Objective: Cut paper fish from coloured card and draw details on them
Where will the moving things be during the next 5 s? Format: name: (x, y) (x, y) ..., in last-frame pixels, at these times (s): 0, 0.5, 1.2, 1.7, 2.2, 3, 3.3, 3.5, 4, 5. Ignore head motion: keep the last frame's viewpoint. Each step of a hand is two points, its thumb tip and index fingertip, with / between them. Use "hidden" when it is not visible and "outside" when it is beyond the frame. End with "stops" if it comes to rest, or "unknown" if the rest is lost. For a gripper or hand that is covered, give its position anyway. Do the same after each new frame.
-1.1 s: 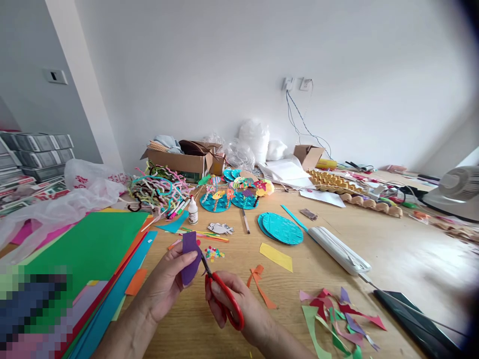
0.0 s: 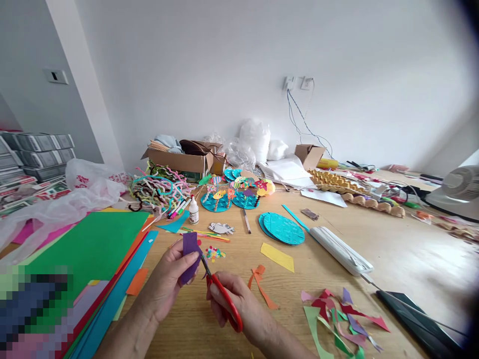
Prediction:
red-handled scissors: (215, 281) (215, 279) (215, 280) (230, 267) (228, 265) (238, 261) (256, 249) (242, 263) (241, 258) (237, 260)
purple card piece: (190, 258) (192, 257) (185, 253) (199, 256) (177, 241) (208, 268) (202, 263) (205, 263) (207, 265) (210, 263)
left hand: (204, 251)/(201, 252) (205, 254)/(204, 245) (198, 246)/(193, 239) (202, 249)/(200, 244) (179, 239)/(174, 240) (216, 266)/(216, 263) (211, 259)/(207, 247) (215, 261)/(209, 248) (217, 265)/(215, 250) (219, 270)/(217, 259)
right hand: (205, 286)/(210, 301) (207, 279)/(210, 300) (205, 278)/(210, 301) (212, 275)/(221, 276) (224, 257)/(222, 277) (218, 272)/(228, 267) (238, 253)/(243, 252) (226, 265)/(231, 267) (223, 264)/(230, 265) (216, 274)/(228, 266)

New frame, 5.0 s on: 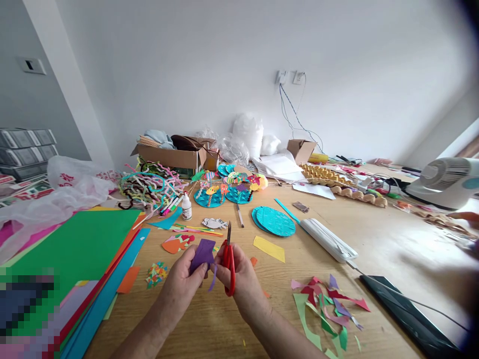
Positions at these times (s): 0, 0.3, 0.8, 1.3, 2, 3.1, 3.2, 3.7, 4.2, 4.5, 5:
red-handled scissors: (228, 253) (228, 253) (227, 249) (206, 282) (207, 277) stops
purple card piece: (203, 257) (203, 258) (198, 255) (184, 246) (185, 252) (188, 252) stops
left hand: (211, 264)/(210, 253) (217, 263)/(214, 258) (211, 260)/(208, 255) (198, 249)/(194, 250) (198, 251)/(193, 247) (199, 249)/(197, 246) (197, 248)/(197, 244) (199, 250)/(198, 251) (199, 250)/(198, 256) (200, 250)/(199, 256) (199, 249)/(196, 258)
right hand: (208, 267)/(220, 260) (209, 268)/(220, 259) (215, 259)/(219, 256) (200, 287)/(214, 296) (201, 278)/(210, 291) (198, 276)/(209, 288) (198, 277)/(209, 289) (197, 277)/(206, 291) stops

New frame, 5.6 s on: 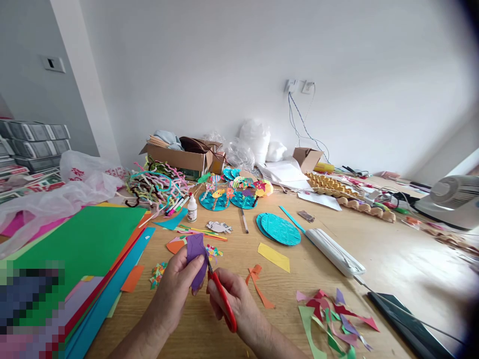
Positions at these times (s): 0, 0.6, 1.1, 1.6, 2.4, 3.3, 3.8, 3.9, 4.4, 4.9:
left hand: (206, 254)/(206, 254) (206, 255)/(204, 260) (205, 253)/(204, 256) (204, 252)/(204, 257) (203, 252)/(205, 249) (201, 251)/(196, 261) (198, 250)/(198, 256) (199, 250)/(199, 254) (199, 250)/(199, 251) (200, 249)/(201, 251)

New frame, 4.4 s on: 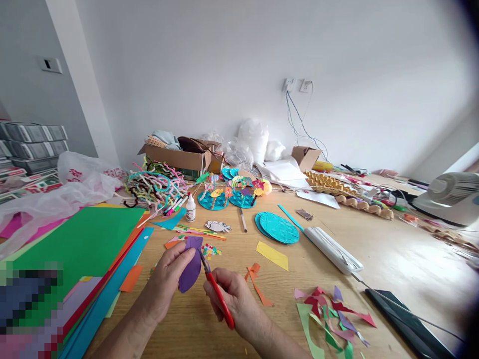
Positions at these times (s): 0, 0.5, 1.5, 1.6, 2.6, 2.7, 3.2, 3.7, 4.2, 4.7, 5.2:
red-handled scissors: (211, 279) (211, 281) (214, 286) (215, 286) (215, 289) (216, 289) (217, 291) (218, 292) (220, 293) stops
purple card piece: (190, 263) (191, 264) (197, 273) (200, 273) (209, 270) (210, 270) (211, 271) (211, 271) (211, 272) (210, 278) (211, 278)
left hand: (197, 249)/(197, 250) (198, 248)/(199, 250) (202, 249)/(198, 250) (202, 250)/(198, 254) (206, 253)/(199, 265) (206, 254)/(199, 264) (205, 254)/(198, 266) (204, 253)/(198, 264) (202, 252)/(195, 264) (203, 254)/(195, 269) (205, 254)/(196, 269)
right hand: (204, 285)/(213, 298) (205, 288)/(212, 299) (197, 281)/(203, 300) (198, 279)/(203, 301) (206, 279)/(203, 298) (207, 280)/(202, 299) (206, 280)/(207, 301) (205, 280)/(208, 302) (201, 282)/(210, 303) (206, 284)/(206, 304) (208, 279)/(214, 308)

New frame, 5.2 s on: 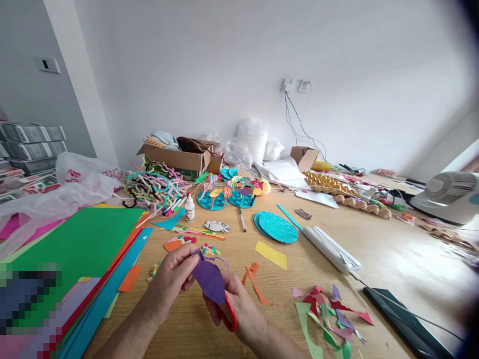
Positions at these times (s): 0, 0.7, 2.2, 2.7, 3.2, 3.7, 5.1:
red-handled scissors: (221, 294) (218, 288) (209, 288) (207, 290) (207, 291) (208, 292) (214, 278)
purple card piece: (209, 277) (201, 285) (177, 288) (170, 288) (167, 293) (165, 294) (178, 251)
left hand: (203, 254)/(194, 269) (200, 256)/(187, 270) (187, 259)/(189, 265) (192, 261)/(185, 274) (193, 266)/(184, 278) (192, 267)/(183, 279) (201, 255)/(194, 274)
right hand: (206, 279)/(212, 308) (199, 283)/(210, 309) (195, 292)/(209, 307) (195, 293)/(207, 311) (194, 294)/(206, 312) (196, 293)/(206, 314) (206, 273)/(209, 299)

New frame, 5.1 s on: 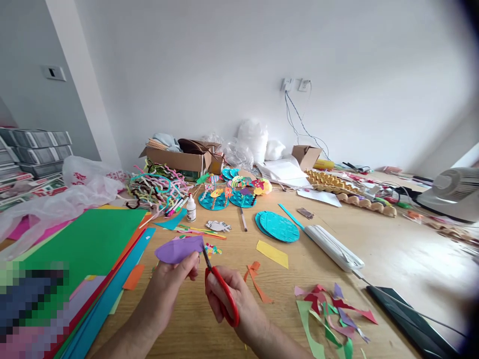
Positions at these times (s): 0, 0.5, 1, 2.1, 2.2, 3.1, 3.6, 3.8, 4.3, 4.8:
red-handled scissors: (215, 276) (210, 279) (209, 280) (208, 284) (207, 284) (205, 290) (208, 286) (211, 280) stops
purple card piece: (179, 249) (175, 253) (174, 253) (171, 253) (171, 253) (167, 264) (167, 268) (178, 275) (194, 283) (192, 286)
left hand: (201, 253)/(195, 272) (197, 253)/(188, 272) (195, 255)/(188, 273) (190, 256)/(181, 275) (190, 256)/(179, 275) (178, 253)/(181, 253) (188, 256)/(186, 257) (195, 256)/(192, 259) (198, 252)/(194, 268) (195, 255)/(191, 271)
right hand: (206, 271)/(210, 296) (202, 276)/(205, 300) (200, 276)/(207, 300) (200, 291)/(209, 305) (199, 291)/(208, 305) (196, 297)/(213, 308) (202, 294)/(214, 304) (201, 283)/(212, 300) (206, 280)/(206, 305) (206, 282)/(207, 308)

